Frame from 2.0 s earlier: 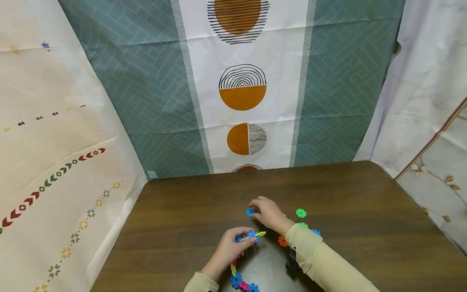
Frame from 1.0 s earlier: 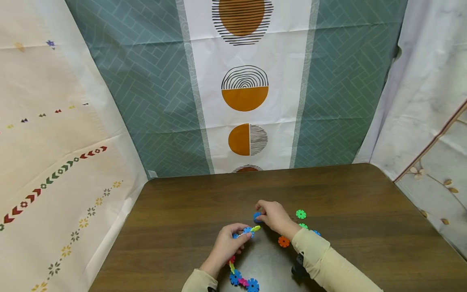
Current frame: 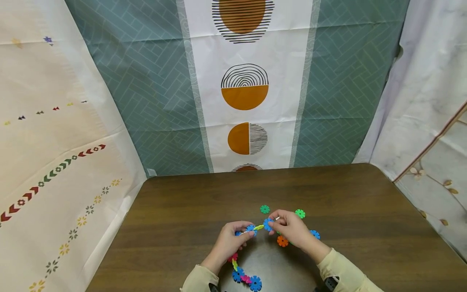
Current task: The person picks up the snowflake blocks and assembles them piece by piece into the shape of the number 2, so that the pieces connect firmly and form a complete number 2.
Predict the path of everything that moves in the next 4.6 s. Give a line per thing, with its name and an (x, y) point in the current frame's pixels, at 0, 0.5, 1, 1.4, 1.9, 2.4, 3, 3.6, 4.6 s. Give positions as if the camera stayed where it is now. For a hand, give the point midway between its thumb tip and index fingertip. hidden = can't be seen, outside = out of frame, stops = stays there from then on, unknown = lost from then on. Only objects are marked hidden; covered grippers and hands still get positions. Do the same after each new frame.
multicolored snowflake block chain: (235, 257) (233, 258) (230, 258) (228, 259) (225, 259) (225, 260) stops
blue snowflake block: (269, 225) (266, 227) (263, 229) (261, 231) (258, 228) (257, 228) (261, 230) stops
orange snowflake block: (282, 241) (282, 241) (282, 241) (281, 241) (280, 241) (281, 238) (272, 227) (271, 229) (268, 230)
right hand: (266, 224) (264, 228) (261, 229) (259, 230) (276, 236) (279, 241) (273, 228) (271, 230) (277, 229)

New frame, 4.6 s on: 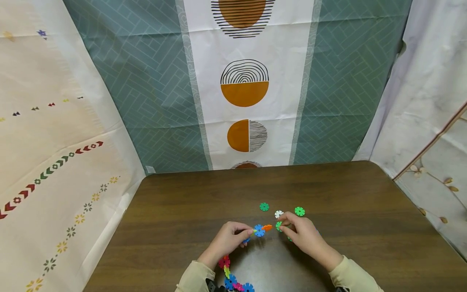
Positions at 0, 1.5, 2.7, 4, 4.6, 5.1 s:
multicolored snowflake block chain: (225, 261) (226, 261) (225, 263) (229, 230) (229, 213) (235, 199)
blue snowflake block: hidden (288, 230) (276, 232) (276, 230) (272, 232) (267, 240)
left hand: (252, 233) (252, 233) (253, 236) (261, 240) (266, 233) (263, 234)
right hand: (277, 227) (286, 232) (273, 231) (274, 228) (271, 233) (266, 243)

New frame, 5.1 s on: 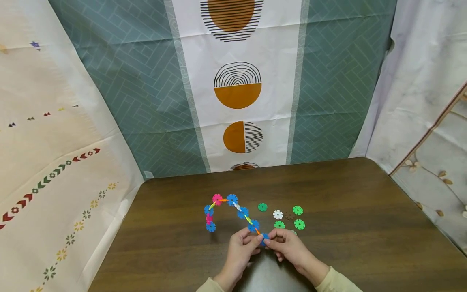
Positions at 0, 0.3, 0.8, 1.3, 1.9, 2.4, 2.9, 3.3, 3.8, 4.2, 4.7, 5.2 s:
multicolored snowflake block chain: (232, 200) (240, 200) (239, 202) (235, 201) (237, 202) (240, 204) (241, 204) (243, 205) (242, 204) (237, 206) (232, 205) (230, 205)
blue snowflake block: (264, 239) (263, 240) (260, 238) (258, 238) (260, 240) hidden hidden hidden hidden (257, 239) (254, 238) (253, 239)
light green snowflake block: (292, 234) (292, 234) (289, 234) (291, 234) (274, 233) (265, 237) (262, 237) (262, 237) (262, 237) (261, 233) (257, 233) (256, 233)
right hand: (264, 243) (263, 245) (284, 235) (288, 237) (273, 231) (263, 233) (260, 236) (259, 236) (259, 234) (265, 231) (294, 225) (298, 227)

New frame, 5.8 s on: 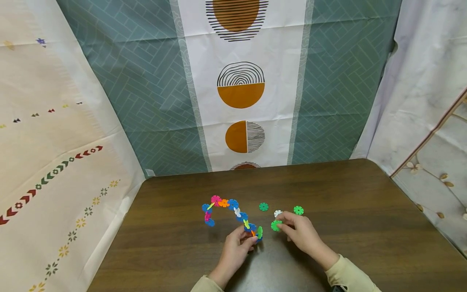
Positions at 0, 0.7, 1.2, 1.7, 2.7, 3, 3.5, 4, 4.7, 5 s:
light green snowflake block: (276, 225) (265, 226) stops
light green snowflake block: (280, 225) (280, 225) (280, 225) (280, 225) (280, 225) (280, 225) (283, 230) (285, 232) (273, 223) (269, 223)
right hand: (274, 226) (264, 226) (259, 230) (259, 232) (271, 226) (278, 227) (279, 232) (282, 234) (271, 220) (266, 219)

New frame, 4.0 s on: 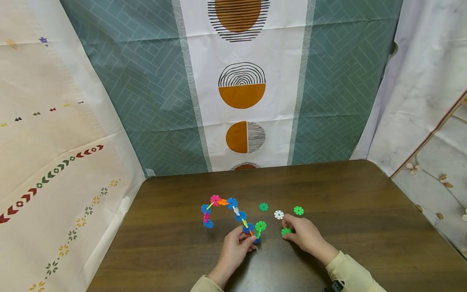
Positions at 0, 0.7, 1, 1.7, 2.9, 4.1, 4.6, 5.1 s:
multicolored snowflake block chain: (232, 204) (232, 205) (235, 205) (240, 207) (240, 208) (241, 210) (239, 211) (232, 210)
light green snowflake block: (286, 232) (274, 222) (270, 222) (267, 228) (268, 226) (267, 225) (267, 225) (262, 222)
right hand: (283, 234) (271, 220) (267, 219) (261, 220) (265, 228) (264, 225) (264, 225) (279, 216)

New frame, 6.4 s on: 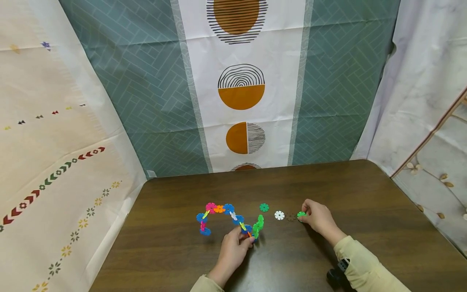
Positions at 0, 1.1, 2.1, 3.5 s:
light green snowflake block: (301, 215) (273, 214) (269, 217) (264, 214)
right hand: (300, 217) (271, 213) (262, 220) (284, 213)

